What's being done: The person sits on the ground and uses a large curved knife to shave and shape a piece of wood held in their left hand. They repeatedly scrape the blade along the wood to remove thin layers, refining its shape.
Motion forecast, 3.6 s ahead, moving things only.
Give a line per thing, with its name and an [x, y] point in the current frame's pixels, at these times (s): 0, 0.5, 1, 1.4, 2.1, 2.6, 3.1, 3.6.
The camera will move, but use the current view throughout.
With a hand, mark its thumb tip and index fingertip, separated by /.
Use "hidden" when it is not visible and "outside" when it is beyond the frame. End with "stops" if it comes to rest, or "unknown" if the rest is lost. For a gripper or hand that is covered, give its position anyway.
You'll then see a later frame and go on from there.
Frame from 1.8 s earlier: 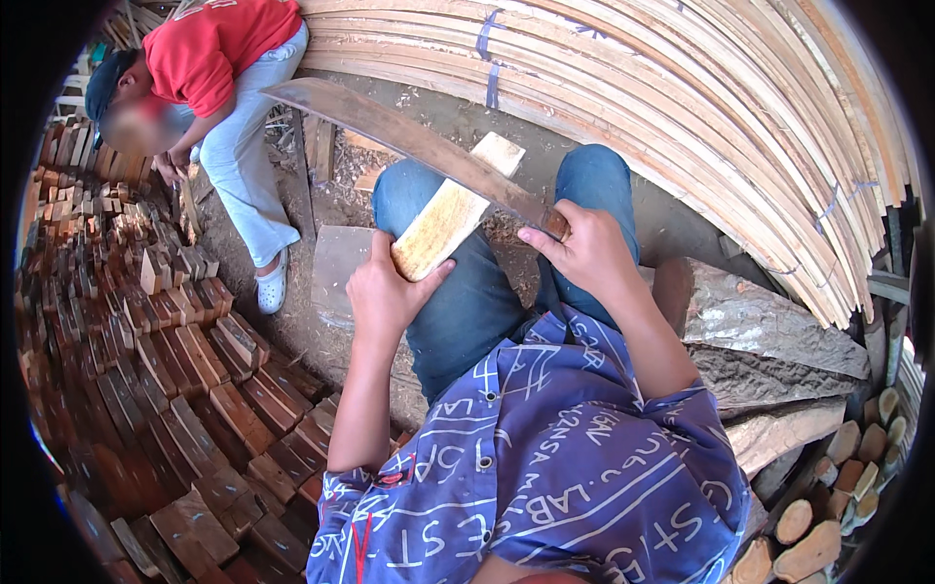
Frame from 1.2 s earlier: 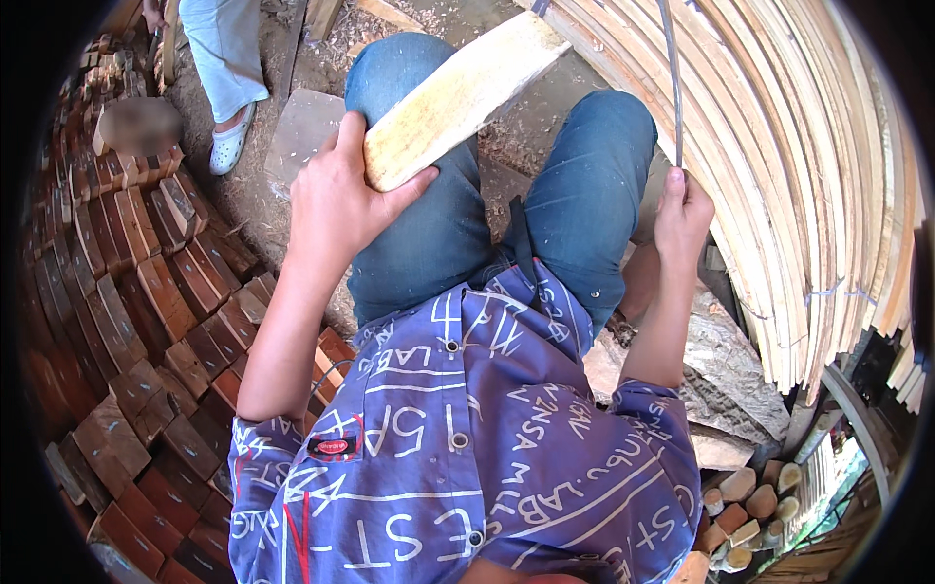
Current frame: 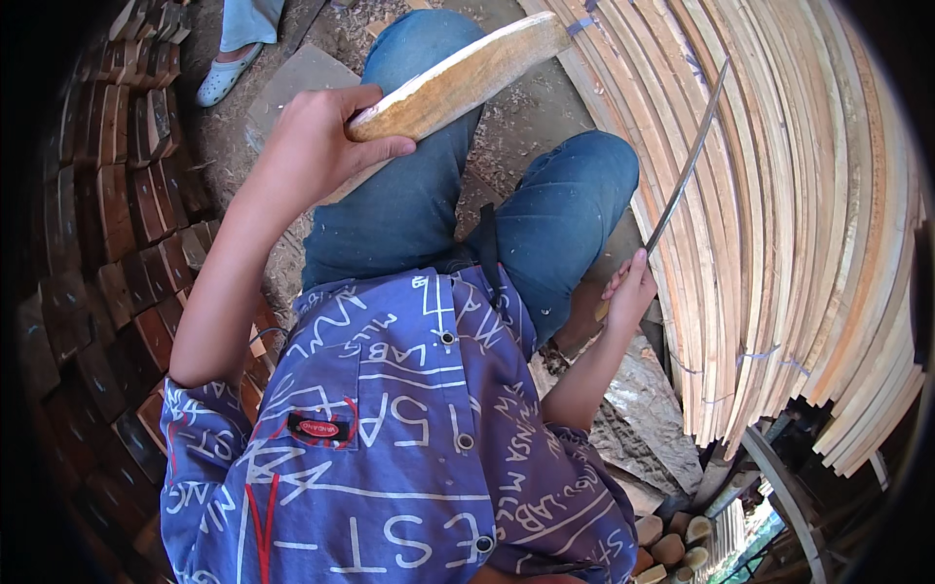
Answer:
large curved knife: [687, 175] [380, 58] [425, 69] [704, 131] [543, 77] [360, 98] [625, 60] [412, 43]
pale flat piece of wood: [457, 80] [435, 106] [450, 111] [454, 108] [428, 108] [455, 100] [458, 94] [418, 114]
left hand: [407, 149]/[373, 111] [378, 173]/[371, 155] [394, 174]/[387, 150] [394, 173]/[385, 150] [371, 201]/[370, 167] [384, 189]/[393, 148] [391, 183]/[396, 164] [376, 189]/[387, 171]
right hand: [644, 248]/[620, 269] [459, 162]/[513, 176] [548, 165]/[601, 171] [654, 194]/[647, 223] [525, 188]/[521, 211] [483, 173]/[546, 171] [615, 157]/[625, 188] [537, 138]/[596, 148]

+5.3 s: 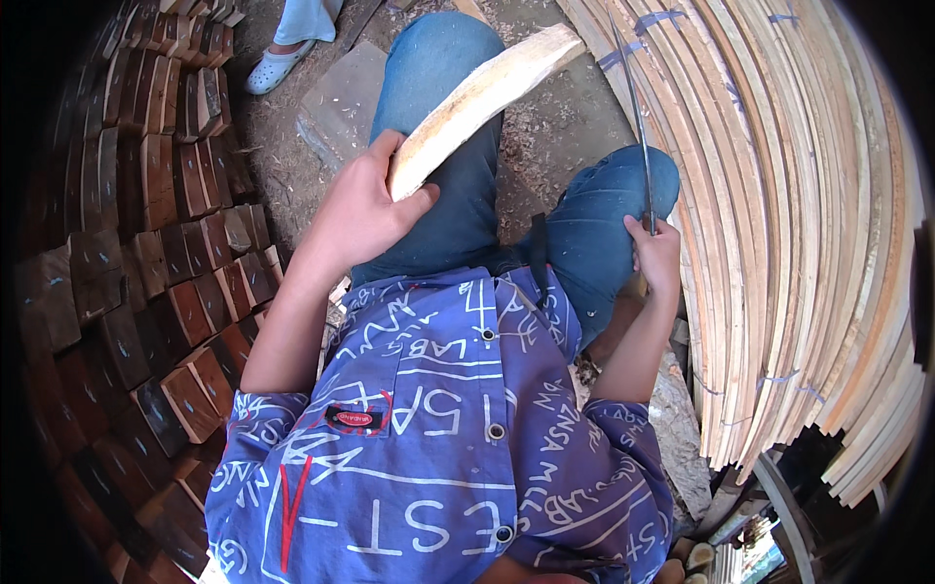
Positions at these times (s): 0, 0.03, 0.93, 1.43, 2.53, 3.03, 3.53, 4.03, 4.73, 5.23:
large curved knife: [638, 124] [631, 118] [630, 129] [679, 99] [391, 91] [717, 34] [425, 61] [679, 56] [671, 17] [380, 76]
pale flat piece of wood: [479, 102] [477, 102] [466, 128] [469, 97] [512, 86] [509, 82] [516, 77] [527, 78] [493, 74] [502, 70]
left hand: [425, 191]/[406, 159] [425, 190]/[402, 154] [418, 221]/[382, 159] [417, 212]/[432, 178] [454, 183]/[450, 141] [444, 180]/[445, 164] [450, 177]/[454, 159] [461, 174]/[472, 161] [434, 179]/[446, 165] [441, 173]/[450, 166]
right hand: [626, 217]/[635, 235] [626, 217]/[635, 236] [638, 212]/[643, 235] [621, 184]/[626, 199] [562, 161]/[574, 150] [716, 149]/[718, 161] [602, 123]/[609, 116] [653, 144]/[661, 170] [667, 106]/[673, 121] [557, 129]/[570, 117]

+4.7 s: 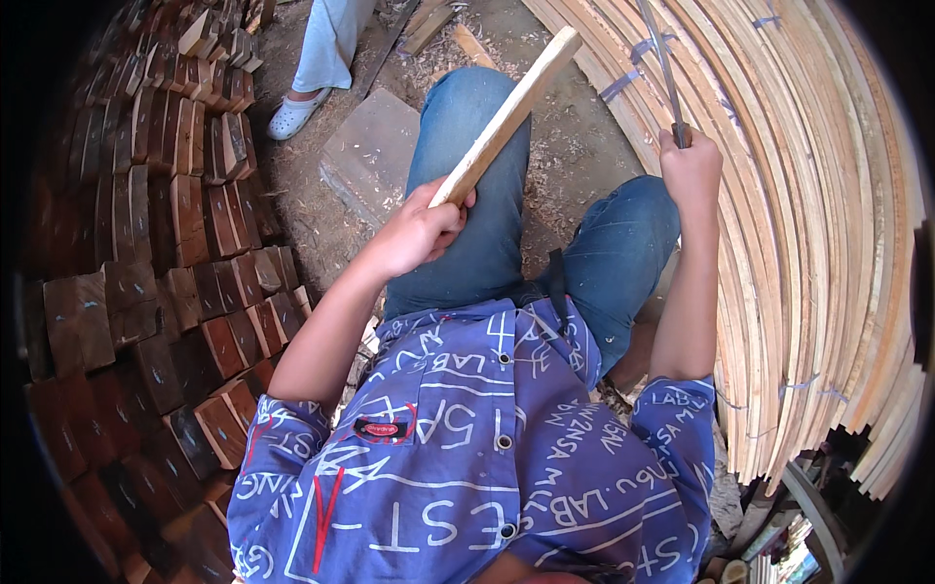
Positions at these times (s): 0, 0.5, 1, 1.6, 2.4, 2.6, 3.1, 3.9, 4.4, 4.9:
large curved knife: [659, 47] [404, 127] [709, 57] [414, 121] [558, 83] [554, 80] [401, 142] [406, 133] [704, 40] [415, 123]
pale flat piece of wood: [504, 123] [512, 118] [510, 119] [517, 117] [467, 112] [468, 114] [515, 102] [520, 102] stops
left hand: [458, 220]/[468, 208] [464, 216]/[471, 208] [461, 222]/[473, 209] [463, 217]/[472, 206] [440, 232]/[446, 209] [427, 214]/[416, 189] [468, 197]/[459, 172] [466, 196]/[460, 162] [461, 182]/[443, 162] [466, 186]/[449, 151]
right hand: [664, 134]/[670, 148] [565, 168]/[575, 156] [698, 160]/[702, 172] [581, 151]/[591, 135] [580, 198]/[594, 214] [572, 197]/[588, 210] [549, 174]/[561, 165] [554, 167]/[567, 159] [705, 132]/[708, 143] [565, 172]/[578, 163]

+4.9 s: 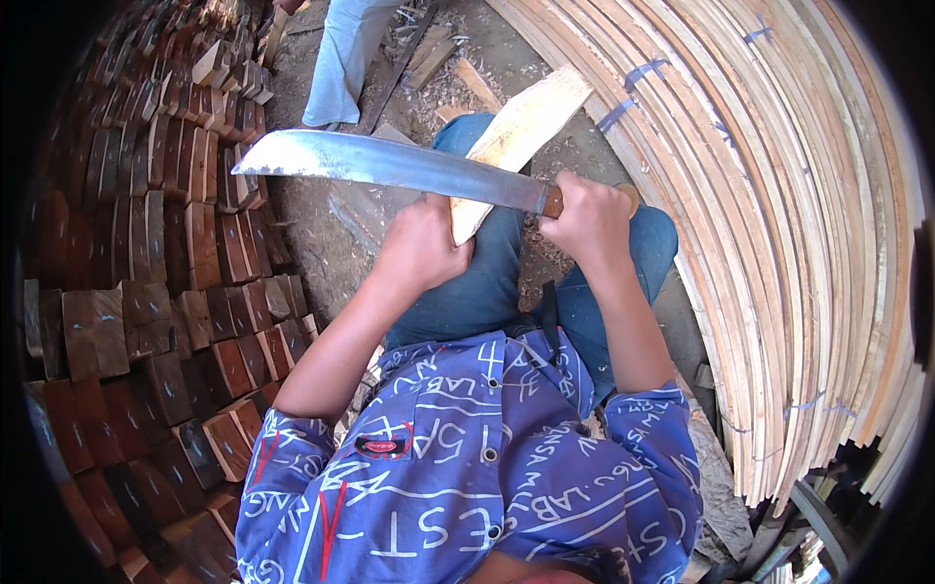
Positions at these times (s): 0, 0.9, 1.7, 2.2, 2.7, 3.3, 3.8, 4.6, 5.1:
large curved knife: [412, 166] [566, 88] [703, 102] [463, 167] [750, 150] [408, 142] [648, 76] [728, 79] [382, 174]
pale flat piece of wood: [513, 142] [510, 169] [527, 168] [526, 165] [519, 164] [494, 144] [516, 154] [494, 159] [511, 152]
left hand: [461, 226]/[444, 193] [460, 260]/[454, 232] [470, 254]/[462, 230] [468, 258]/[457, 221] [462, 251]/[457, 229] [442, 251]/[459, 231] [461, 247]/[485, 228] [454, 262]/[471, 241] [473, 248]/[484, 232]
right hand: [555, 210]/[567, 201] [595, 216]/[610, 224] [670, 210]/[676, 227] [600, 212]/[613, 202] [713, 241]/[713, 256] [559, 165]/[563, 149] [621, 182]/[632, 205] [712, 181]/[711, 190] [529, 204]/[538, 190]

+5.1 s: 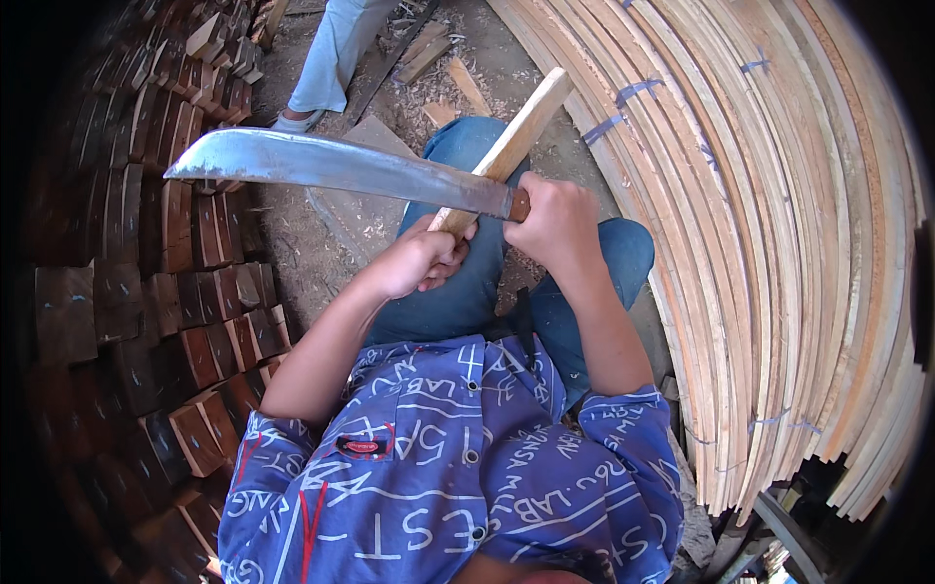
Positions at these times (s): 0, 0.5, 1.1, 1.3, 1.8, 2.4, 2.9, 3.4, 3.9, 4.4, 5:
large curved knife: [368, 169] [711, 124] [607, 190] [607, 190] [621, 189] [622, 184] [632, 189] [530, 128] [401, 208] [412, 168] [408, 171]
pale flat piece of wood: [501, 158] [487, 164] [495, 183] [486, 193] [502, 195] [495, 166] [492, 164] [491, 170] [502, 172] [511, 168] [512, 171]
left hand: [455, 251]/[467, 236] [432, 264]/[451, 250] [430, 270]/[438, 250] [422, 279]/[420, 251] [446, 277]/[425, 241] [463, 266]/[428, 208] [450, 265]/[435, 210] [448, 262]/[444, 224] [458, 257]/[467, 221] [457, 251]/[447, 211] [452, 252]/[447, 215]
right hand: [513, 210]/[524, 198] [697, 212]/[698, 221] [625, 288]/[631, 288] [628, 287]/[633, 287] [629, 286]/[633, 287] [633, 286]/[637, 297] [635, 286]/[635, 294] [554, 265]/[575, 279] [540, 244]/[552, 238] [538, 251]/[548, 240] [542, 243]/[555, 233]

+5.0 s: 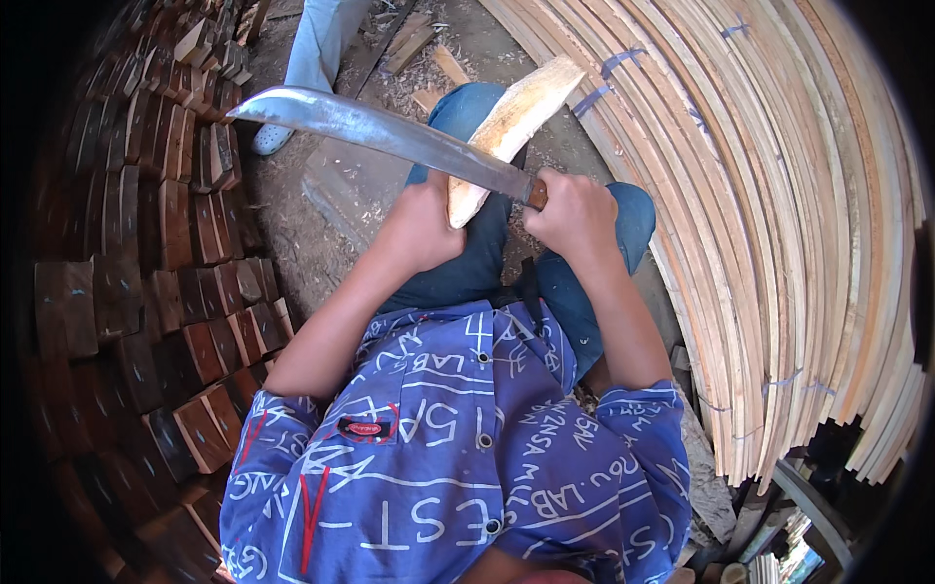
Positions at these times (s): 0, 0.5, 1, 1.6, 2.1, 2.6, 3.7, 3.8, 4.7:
large curved knife: [405, 139] [441, 87] [447, 104] [415, 131] [606, 91] [438, 91] [431, 94] [442, 67] [600, 80]
pale flat piece of wood: [507, 131] [513, 128] [515, 127] [505, 126] [512, 126] [501, 121] [490, 118] [499, 106] [509, 128]
left hand: [453, 214]/[446, 179] [453, 213]/[447, 178] [456, 208]/[449, 178] [450, 213]/[447, 179] [455, 212]/[460, 182] [447, 209]/[457, 181] [449, 212]/[456, 186] [451, 210]/[458, 184] [447, 220]/[462, 193]
right hand: [542, 201]/[554, 191] [553, 191]/[564, 180] [581, 177]/[589, 166] [564, 176]/[573, 168] [593, 177]/[605, 194] [569, 169]/[578, 160] [562, 163]/[572, 157] [575, 144]/[583, 135] [589, 156]/[598, 173]

